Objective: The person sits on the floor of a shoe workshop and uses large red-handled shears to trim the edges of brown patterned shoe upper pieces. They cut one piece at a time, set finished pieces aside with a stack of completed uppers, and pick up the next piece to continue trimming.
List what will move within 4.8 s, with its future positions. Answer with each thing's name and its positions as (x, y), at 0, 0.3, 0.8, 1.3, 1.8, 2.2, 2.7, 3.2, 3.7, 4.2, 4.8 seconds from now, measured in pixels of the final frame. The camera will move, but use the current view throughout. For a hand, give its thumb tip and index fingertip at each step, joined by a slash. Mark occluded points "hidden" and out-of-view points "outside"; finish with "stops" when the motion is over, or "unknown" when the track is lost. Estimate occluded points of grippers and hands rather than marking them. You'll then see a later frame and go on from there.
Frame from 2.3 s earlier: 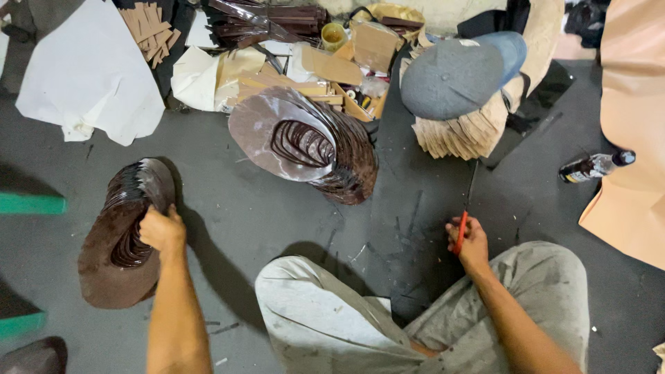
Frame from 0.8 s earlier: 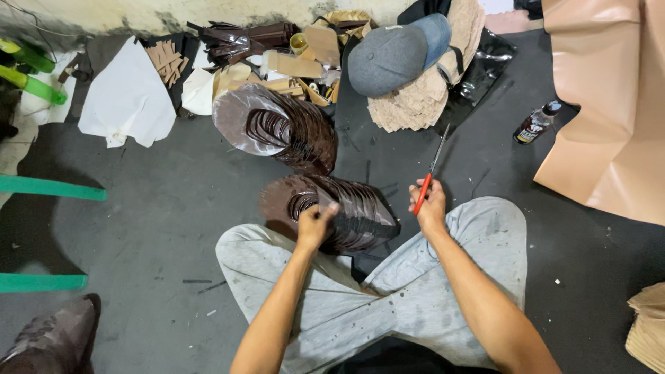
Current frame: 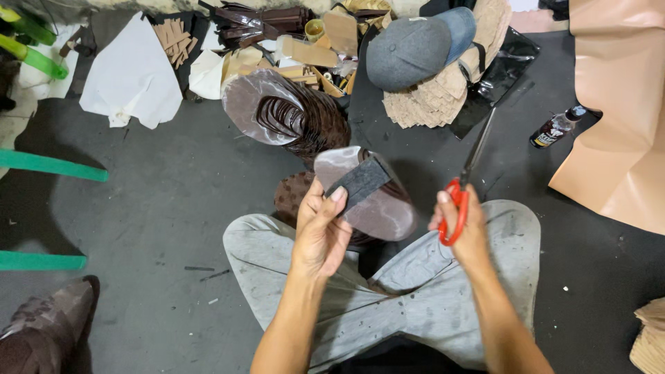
red-handled shears: (463, 179) (485, 190) (444, 195) (375, 181) (374, 171) (482, 118) (465, 96) (451, 156) (435, 152) (431, 158) (459, 169)
brown shoe upper with black strip: (364, 192) (353, 181) (354, 212) (338, 197) (327, 192) (391, 135) (377, 140) (363, 121) (364, 126) (366, 131) (363, 141)
left hand: (340, 195)/(343, 166) (356, 190)/(348, 170) (346, 203)/(335, 194) (322, 191)/(328, 184) (294, 190)/(297, 182) (277, 194)/(274, 181) (378, 149)/(382, 144) (363, 118)/(362, 105) (372, 130)/(370, 114) (372, 129)/(370, 117) (361, 143)/(365, 130)
right hand: (442, 194)/(444, 199) (445, 212)/(458, 209) (413, 217)/(421, 213) (358, 198)/(371, 194) (353, 193)/(369, 184) (427, 145)/(453, 130) (416, 139)/(441, 122) (435, 182)/(459, 161) (415, 180)/(451, 154) (418, 186)/(448, 169) (450, 204)/(476, 165)

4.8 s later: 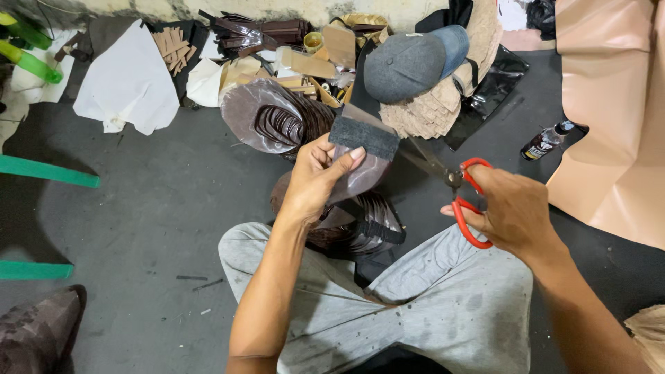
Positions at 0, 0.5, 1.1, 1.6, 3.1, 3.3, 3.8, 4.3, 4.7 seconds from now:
red-handled shears: (454, 180) (444, 177) (446, 180) (446, 179) (458, 165) (483, 135) (471, 119) (452, 138) (453, 151)
brown shoe upper with black strip: (362, 151) (374, 154) (376, 155) (382, 156) (391, 148) (396, 138) (396, 172) (399, 199) (401, 188)
left hand: (360, 153)/(364, 140) (379, 163)/(384, 149) (378, 162)/(386, 146) (385, 165)/(392, 148) (391, 164)/(396, 146) (396, 164)/(398, 151) (374, 157)/(395, 169) (401, 195)/(396, 176) (399, 197)/(392, 149)
right hand: (446, 213)/(471, 176) (442, 215)/(475, 180) (445, 217)/(479, 187) (444, 217)/(478, 186) (451, 187)/(467, 172) (441, 181)/(458, 158) (438, 175)/(447, 151) (437, 170)/(449, 152) (421, 188)/(444, 166)

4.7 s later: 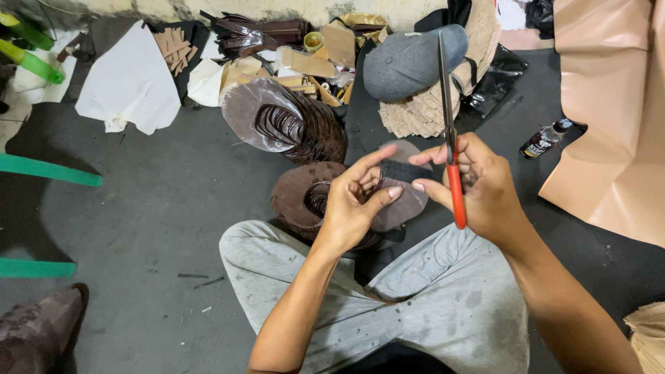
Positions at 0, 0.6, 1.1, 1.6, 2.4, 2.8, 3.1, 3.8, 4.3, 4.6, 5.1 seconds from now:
red-handled shears: (452, 148) (468, 152) (468, 176) (455, 178) (456, 183) (457, 183) (452, 178) (450, 176) (449, 174) (477, 152) (442, 181)
brown shoe upper with black strip: (400, 185) (386, 187) (366, 186) (376, 189) (376, 174) (374, 172) (383, 176) (390, 181) (394, 178) (380, 155) (374, 154)
left hand: (399, 194)/(392, 146) (391, 182)/(386, 165) (363, 162)/(364, 151) (368, 161)/(361, 154) (371, 165)/(366, 149) (371, 164)/(366, 150) (382, 167)/(377, 155) (388, 172)/(385, 161) (389, 171)/(385, 158) (369, 156)/(369, 138) (353, 163)/(354, 138)
right hand: (420, 185)/(443, 163) (437, 173)/(460, 161) (464, 210)/(494, 167) (452, 211)/(485, 173) (457, 219)/(484, 177) (460, 218)/(490, 182) (456, 212)/(486, 178) (456, 212)/(484, 177) (456, 205)/(480, 173) (461, 175)/(474, 179) (427, 208)/(457, 180)

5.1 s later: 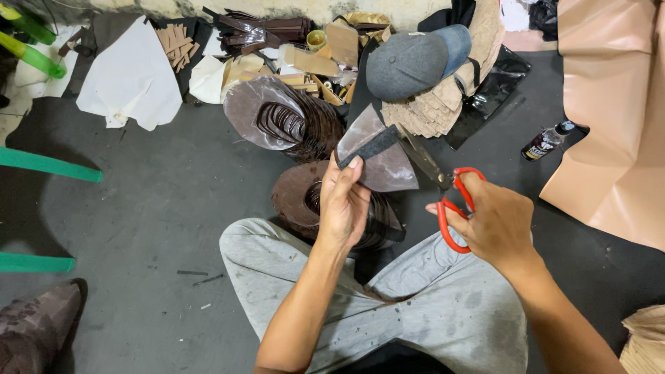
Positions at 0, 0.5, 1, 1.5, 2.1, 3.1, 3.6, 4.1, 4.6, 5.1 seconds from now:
red-handled shears: (444, 182) (469, 181) (456, 205) (435, 203) (434, 209) (434, 189) (435, 188) (433, 189) (461, 189) (460, 188)
brown shoe upper with black strip: (376, 154) (292, 142) (173, 300) (192, 316) stops
brown shoe upper with black strip: hidden (321, 196) (321, 196) (315, 193) (348, 172) (356, 179) (357, 184) (361, 182) (354, 170) (364, 184)
left hand: (355, 162)/(356, 137) (277, 154)/(277, 149) (209, 309)/(203, 308) (343, 203)/(327, 188) (351, 177)/(337, 155) (367, 182)/(351, 156) (369, 184)/(354, 162) (370, 184)/(357, 158) (363, 188)/(359, 166) (369, 192)/(372, 176)
right hand: (428, 209)/(458, 181) (456, 196)/(467, 198) (446, 217)/(451, 226) (429, 218)/(426, 226) (419, 233)/(441, 227) (427, 222)/(453, 185) (432, 223)/(461, 198) (427, 224)/(452, 189) (452, 222)/(473, 193) (464, 225)/(483, 175)

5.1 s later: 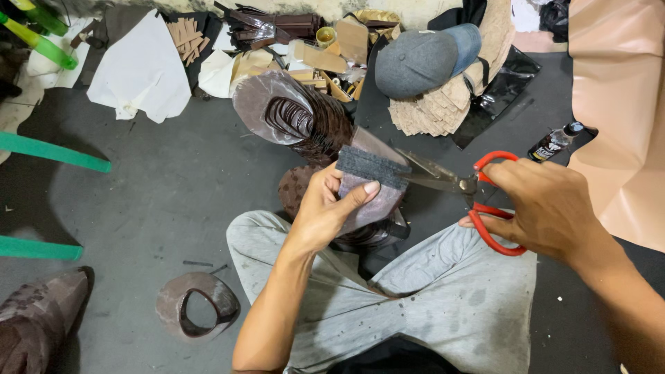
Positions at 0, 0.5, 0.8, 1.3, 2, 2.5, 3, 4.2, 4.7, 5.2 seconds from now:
red-handled shears: (467, 186) (456, 194) (454, 193) (452, 190) (446, 188) (482, 138) (448, 177) (472, 160) (463, 184) (458, 185)
brown shoe upper with black strip: (372, 179) (375, 176) (376, 178) (392, 180) (397, 181) (406, 187) (424, 229) (373, 200) (366, 199) (368, 194)
left hand: (376, 187)/(380, 171) (382, 191)/(383, 171) (384, 188)/(384, 165) (398, 191)/(398, 169) (407, 198)/(409, 177) (391, 186)/(412, 176) (390, 218)/(375, 202) (371, 174)/(367, 151) (361, 169)/(360, 144) (363, 168)/(348, 145)
right hand: (469, 223)/(490, 174) (465, 230)/(481, 186) (463, 228)/(480, 188) (457, 230)/(484, 187) (453, 227)/(477, 191) (450, 197)/(454, 174) (463, 221)/(447, 201) (451, 192)/(475, 158) (463, 216)/(493, 173) (462, 219)/(491, 182)

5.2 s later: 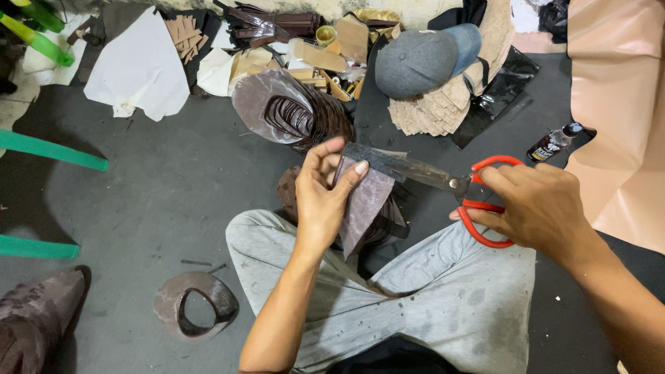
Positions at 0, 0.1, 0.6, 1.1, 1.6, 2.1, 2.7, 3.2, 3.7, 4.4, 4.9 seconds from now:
red-handled shears: (458, 185) (457, 186) (457, 191) (454, 189) (450, 188) (448, 189) (478, 168) (458, 183) (447, 187) (449, 193) (457, 198)
brown shoe upper with black strip: (195, 305) (195, 305) (195, 305) (195, 305) (195, 305) (195, 305) (195, 305) (195, 305) (195, 305) (195, 305) (209, 236)
brown shoe upper with black strip: (368, 193) (370, 194) (371, 186) (381, 190) (389, 192) (395, 196) (387, 184) (262, 174) (59, 307) (193, 309) (212, 234)
left hand: (364, 167)/(349, 144) (368, 169)/(363, 156) (373, 173)/(364, 158) (384, 179)/(376, 167) (395, 186)/(386, 174) (400, 191)/(391, 178) (390, 182)/(383, 166) (226, 190)/(236, 187) (106, 328)/(102, 330) (233, 310)/(220, 303) (218, 264)/(208, 247)
right hand: (461, 219)/(491, 182) (460, 220)/(488, 183) (467, 224)/(489, 188) (460, 225)/(486, 188) (455, 224)/(482, 186) (456, 225)/(481, 186) (466, 197)/(478, 195) (450, 201)/(454, 209) (439, 201)/(441, 210) (443, 209)/(445, 214) (451, 215)/(451, 220)

